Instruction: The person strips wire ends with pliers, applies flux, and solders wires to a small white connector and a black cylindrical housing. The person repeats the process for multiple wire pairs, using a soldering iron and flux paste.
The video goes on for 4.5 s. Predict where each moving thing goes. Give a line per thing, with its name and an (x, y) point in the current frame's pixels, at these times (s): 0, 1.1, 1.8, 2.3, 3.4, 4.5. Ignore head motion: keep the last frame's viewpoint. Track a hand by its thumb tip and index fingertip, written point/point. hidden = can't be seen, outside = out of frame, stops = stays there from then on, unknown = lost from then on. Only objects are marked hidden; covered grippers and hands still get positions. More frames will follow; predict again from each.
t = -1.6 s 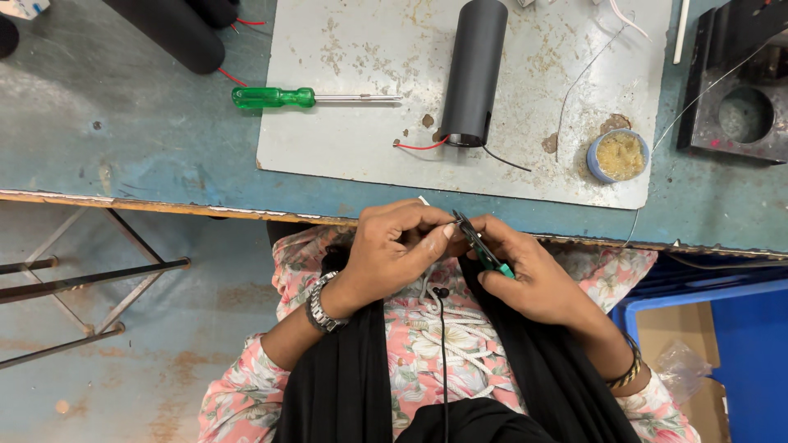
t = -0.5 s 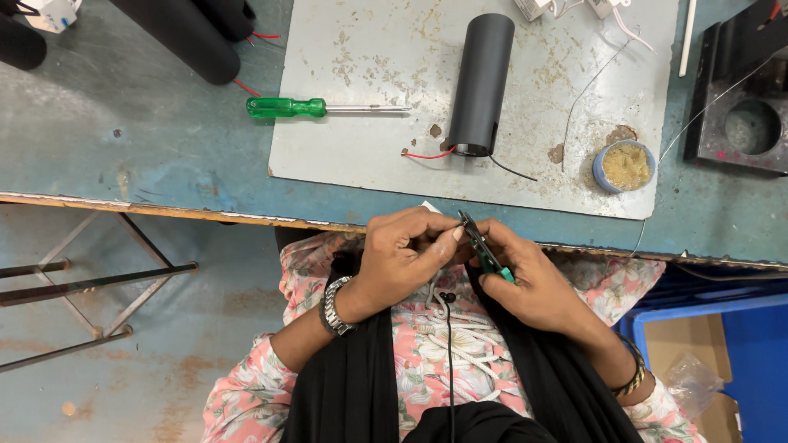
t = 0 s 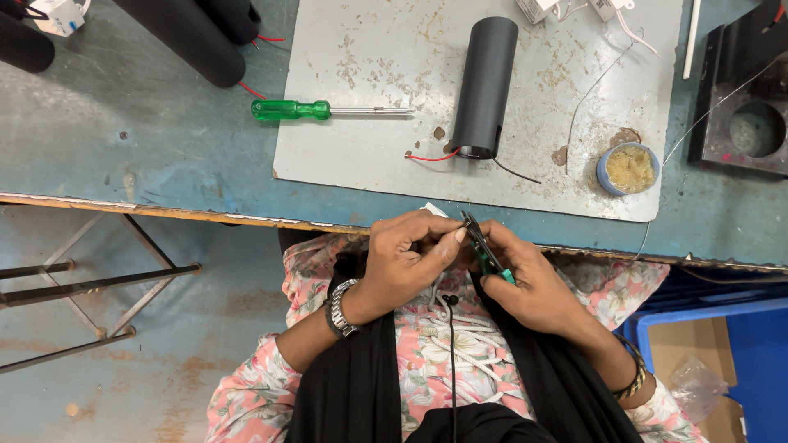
green-handled wire stripper pliers: (486, 255) outside (577, 3) stops
small white connector with wires: (433, 210) (416, 206) (355, 158) (365, 150) (401, 195) (404, 200)
blue tub of flux paste: (628, 170) (628, 170) (628, 170) (628, 170) (472, 215) (471, 218)
left hand: (457, 237)/(459, 226) (411, 220)/(415, 215) (406, 176)/(403, 171) (406, 183)/(404, 176) (416, 229)/(414, 222) (418, 234)/(418, 226)
right hand: (486, 280)/(464, 251) outside (612, 91)/(667, 22) (565, 173)/(579, 141) (466, 243)/(506, 177) (466, 245)/(504, 177)

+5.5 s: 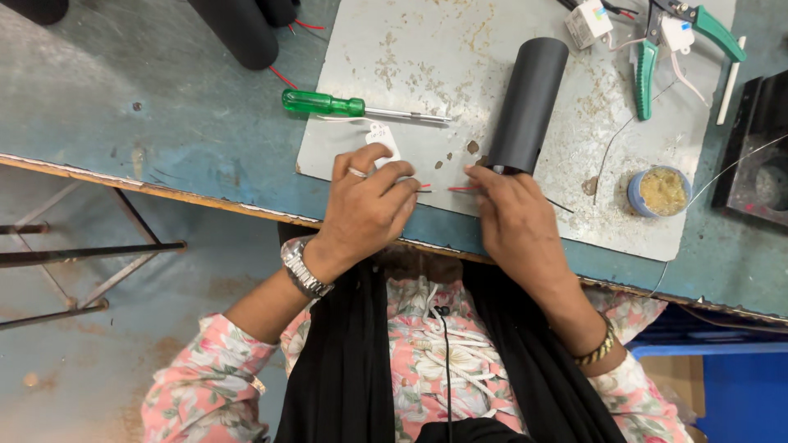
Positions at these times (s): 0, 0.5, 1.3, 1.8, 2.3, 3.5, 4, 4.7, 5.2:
small white connector with wires: (382, 143) (403, 173) (421, 170) stops
left hand: (412, 196)/(413, 188) (442, 229)/(438, 222) (445, 229)/(450, 220) (450, 227)/(446, 221) (447, 224)/(443, 217) (451, 223)/(447, 217) (448, 222)/(445, 216) (454, 221)/(454, 212) (456, 223)/(460, 211)
right hand: (482, 197)/(469, 166) (494, 197)/(485, 167) (490, 200)/(484, 168) (489, 199)/(483, 169) (507, 203)/(509, 168) (655, 265)/(696, 246) outside outside outside

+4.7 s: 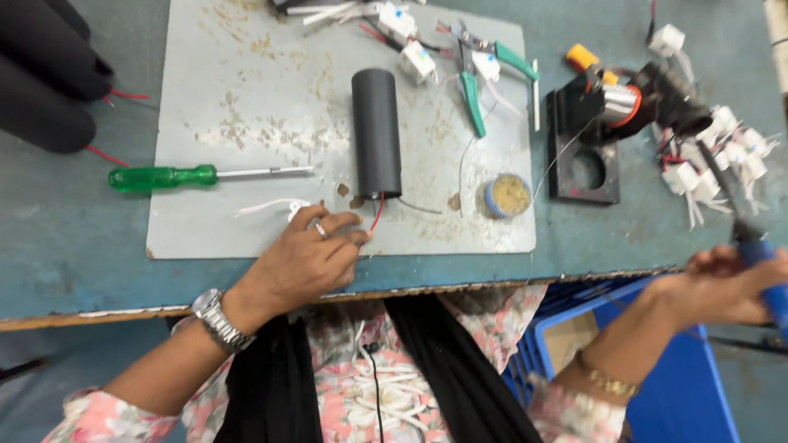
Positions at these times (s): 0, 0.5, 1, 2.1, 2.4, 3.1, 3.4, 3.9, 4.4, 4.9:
small white connector with wires: (299, 212) (301, 212) (302, 211) (306, 210) (308, 208) stops
blue-handled soldering iron: (751, 242) (633, 236) (622, 231) (584, 201) (606, 212) (504, 256) (501, 253) (495, 250) (487, 256) (486, 257)
left hand: (351, 259)/(348, 251) (353, 260)/(354, 248) (354, 261)/(351, 253) (358, 265)/(355, 254) (360, 259)/(355, 251) (366, 254)/(360, 247) stops
right hand: outside/(755, 253) (669, 231)/(636, 229) (649, 220)/(616, 228) (583, 182)/(580, 192) (624, 193)/(616, 205) (506, 253)/(509, 245) (503, 249)/(505, 245) (497, 248)/(501, 239) (482, 250)/(491, 242) (474, 251)/(483, 241)

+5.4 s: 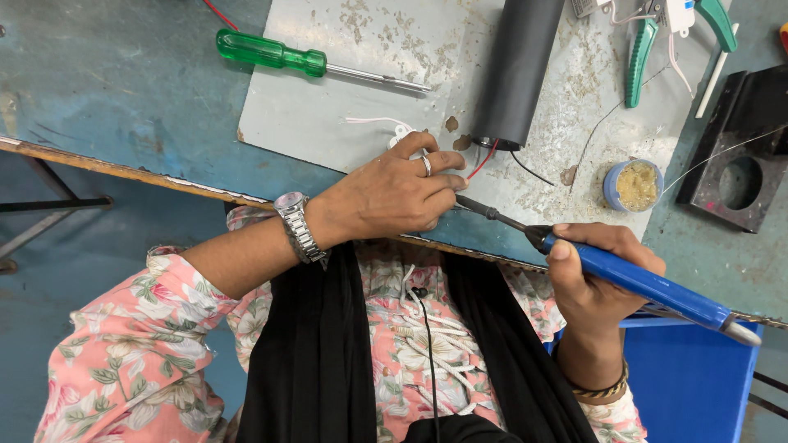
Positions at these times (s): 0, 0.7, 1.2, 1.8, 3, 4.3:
small white connector with wires: (403, 138) (403, 138) (402, 137) (401, 133) (382, 168) (350, 165)
black cylindrical housing with wires: (518, 68) (518, 68) (518, 68) (518, 68) (505, 71) (499, 71)
blue-handled soldering iron: (569, 250) (588, 252) (583, 250) (695, 236) (630, 135) (480, 150)
left hand: (440, 204)/(439, 193) (438, 208)/(440, 194) (436, 207)/(439, 194) (433, 205)/(434, 194) (430, 190)/(415, 190) (411, 204)/(402, 204)
right hand: (558, 239)/(569, 236) (588, 242)/(596, 239) (588, 244)/(595, 240) (670, 253)/(691, 237) (541, 144)/(616, 144) (442, 188)/(466, 154)

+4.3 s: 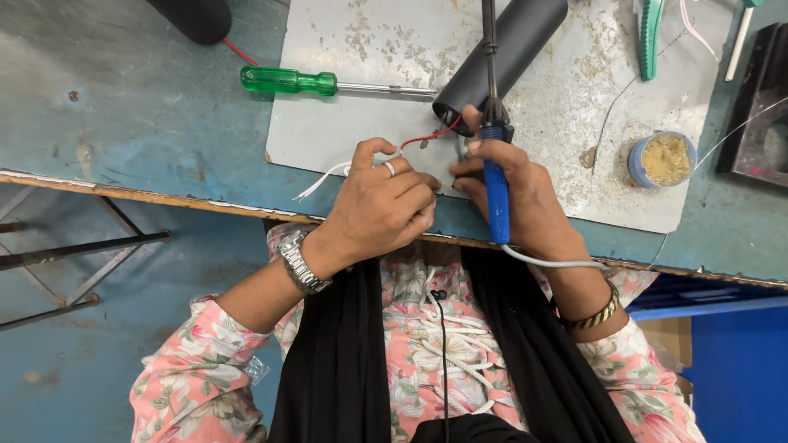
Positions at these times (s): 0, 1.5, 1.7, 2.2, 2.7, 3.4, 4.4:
blue-handled soldering iron: (494, 139) (694, 194) (631, 198) (499, 146) (575, 171) (709, 238) (712, 193)
left hand: (432, 200)/(422, 201) (438, 199)/(441, 188) (432, 197)/(434, 189) (438, 204)/(439, 193) (440, 197)/(447, 186) (433, 203)/(430, 195) (432, 209)/(428, 200)
right hand: (461, 182)/(479, 144) (589, 197)/(669, 188) (554, 209)/(614, 195) (482, 185)/(486, 156) (520, 195)/(562, 175) (630, 218)/(738, 216) (603, 200)/(702, 184)

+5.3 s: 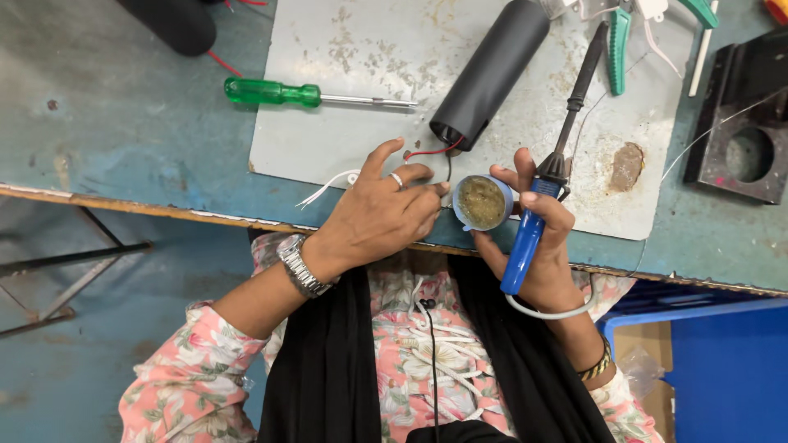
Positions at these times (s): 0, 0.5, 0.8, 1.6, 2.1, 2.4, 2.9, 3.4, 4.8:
blue tub of flux paste: (481, 203) (474, 213) (469, 216) (486, 214) (609, 176) (666, 145) stops
blue-handled soldering iron: (543, 192) (533, 209) (528, 210) (555, 204) (695, 185) (694, 212) (669, 267) (699, 262) (696, 256)
left hand: (433, 212)/(437, 196) (435, 210)/(436, 197) (435, 209)/(437, 194) (431, 212)/(432, 199) (427, 210)/(435, 195) (425, 210)/(434, 192) (420, 212)/(433, 194) (419, 214)/(422, 204) (422, 214)/(432, 197)
right hand: (473, 228)/(522, 200) (475, 238)/(509, 218) (473, 242)/(502, 221) (483, 241)/(535, 213) (586, 197)/(670, 186) (636, 212)/(684, 208) (706, 258)/(685, 256) (725, 250)/(706, 249) (727, 243)/(704, 242)

